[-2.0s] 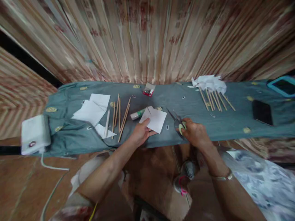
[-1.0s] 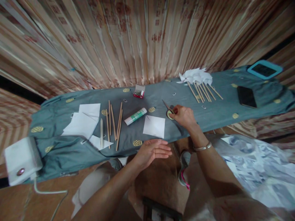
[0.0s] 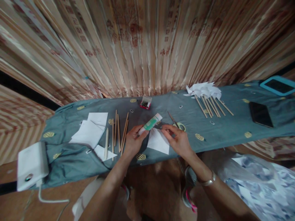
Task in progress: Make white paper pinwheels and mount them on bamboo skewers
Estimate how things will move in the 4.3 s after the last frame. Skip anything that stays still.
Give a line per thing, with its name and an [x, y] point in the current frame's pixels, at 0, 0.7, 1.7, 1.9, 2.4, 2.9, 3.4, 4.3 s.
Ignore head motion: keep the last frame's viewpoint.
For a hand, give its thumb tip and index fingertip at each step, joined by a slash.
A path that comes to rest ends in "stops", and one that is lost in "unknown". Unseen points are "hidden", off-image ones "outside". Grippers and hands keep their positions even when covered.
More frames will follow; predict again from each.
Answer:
green and white glue stick: [151, 123] [175, 122] [174, 127] [172, 129] [171, 128] [170, 130] [167, 129] [165, 133]
white glue stick cap: [142, 131] [152, 136] [142, 127] stops
left hand: [147, 130]/[146, 127] [158, 137]/[157, 133] [166, 158]/[166, 144] [166, 157]/[166, 144] [165, 157]/[164, 144] [166, 157]/[165, 143] [165, 156]/[165, 146] [164, 157]/[165, 147]
right hand: [163, 130]/[161, 127] [173, 121]/[171, 126] [163, 133]/[169, 132] [164, 132]/[168, 134] [166, 133]/[168, 132] [162, 138]/[166, 136] [159, 138]/[165, 135] [158, 142]/[163, 138]

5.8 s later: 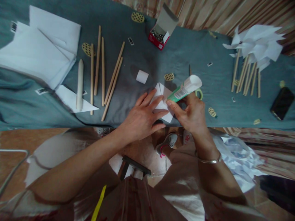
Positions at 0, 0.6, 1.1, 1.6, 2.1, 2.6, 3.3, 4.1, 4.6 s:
green and white glue stick: [183, 91] [178, 90] [182, 89] [178, 90] [208, 83] [205, 86] [198, 86] [194, 89] [186, 89]
white glue stick cap: [142, 77] [142, 77] [142, 77] [142, 77] [142, 77] [142, 76] [163, 89] [167, 93] [165, 91]
left hand: [163, 125]/[167, 114] [163, 125]/[167, 114] [164, 125]/[166, 114] [163, 125]/[166, 114] [162, 125]/[167, 113] [142, 85]/[148, 66] [169, 98]/[164, 86] [170, 102]/[167, 88] [167, 100]/[165, 87]
right hand: [167, 101]/[173, 100] [163, 102]/[168, 100] [166, 101]/[172, 99] [163, 103]/[169, 100] [191, 88]/[191, 91] [205, 84]/[196, 88] [203, 86]/[195, 88] [199, 88]/[189, 91] [189, 86]/[179, 91]

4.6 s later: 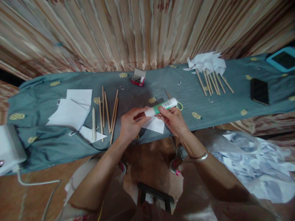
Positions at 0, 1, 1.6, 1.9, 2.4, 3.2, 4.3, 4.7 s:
green and white glue stick: [163, 107] [134, 104] stops
white glue stick cap: [149, 112] [125, 109] [124, 112] stops
left hand: [152, 118]/[149, 110] [134, 114]/[133, 104] [156, 131]/[156, 130] [154, 134]/[156, 131] [157, 136]/[158, 133] [155, 131]/[155, 129] [156, 130]/[158, 130] [156, 129]/[158, 130]
right hand: [159, 107]/[159, 109] [166, 121]/[159, 118] [169, 128]/[160, 121] [162, 137]/[159, 125] [161, 134]/[157, 132] [160, 127]/[159, 129] [160, 128]/[157, 125] [160, 128]/[155, 124]

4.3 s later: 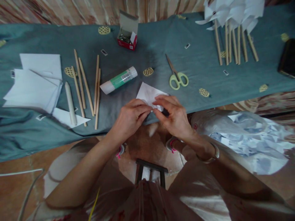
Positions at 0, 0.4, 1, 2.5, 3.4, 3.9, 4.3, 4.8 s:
white paper square for a pinwheel: [150, 99] [149, 99] [149, 98] [143, 102] [147, 106] [146, 103] stops
left hand: [150, 112]/[154, 111] [150, 111]/[154, 112] [150, 114]/[153, 111] [147, 119]/[148, 115] [146, 122]/[147, 119] [146, 122]/[149, 116] stops
right hand: [156, 109]/[152, 105] [156, 110]/[150, 105] [155, 113]/[146, 106] [157, 116]/[150, 110] [155, 114]/[153, 115] [152, 110]/[149, 112] [151, 109]/[149, 111] [149, 109]/[147, 110]

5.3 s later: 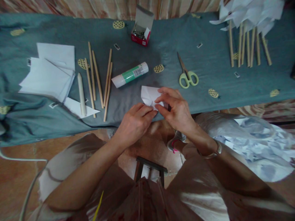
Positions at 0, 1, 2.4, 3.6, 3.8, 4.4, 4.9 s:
left hand: [153, 117]/[157, 113] [153, 117]/[156, 114] [142, 104]/[147, 103] [154, 118]/[156, 116] [154, 119]/[156, 117] [152, 117]/[155, 114] [153, 119]/[156, 116]
right hand: [157, 105]/[154, 104] [158, 111]/[148, 105] [170, 107]/[162, 102] [163, 111]/[162, 112] [162, 108]/[160, 110] [158, 106]/[157, 109] [157, 106]/[157, 108]

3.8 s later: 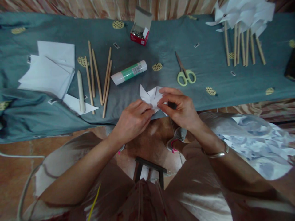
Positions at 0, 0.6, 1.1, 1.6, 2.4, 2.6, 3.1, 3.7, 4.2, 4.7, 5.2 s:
left hand: [152, 115]/[155, 114] [150, 114]/[153, 111] [152, 116]/[155, 113] [152, 117]/[155, 114] [152, 116]/[155, 115] [152, 116]/[155, 114] [155, 113]/[156, 110] [146, 105]/[149, 102] [156, 114]/[155, 108] [153, 112]/[153, 112] [151, 112]/[151, 112]
right hand: [160, 105]/[158, 107] [157, 103]/[156, 106] [156, 103]/[156, 105] [154, 103]/[155, 104] [156, 105]/[151, 105] [158, 107]/[150, 105] [160, 108]/[151, 103] [169, 102]/[161, 98] [171, 104]/[163, 101] [171, 106]/[163, 103] [168, 110]/[164, 106]

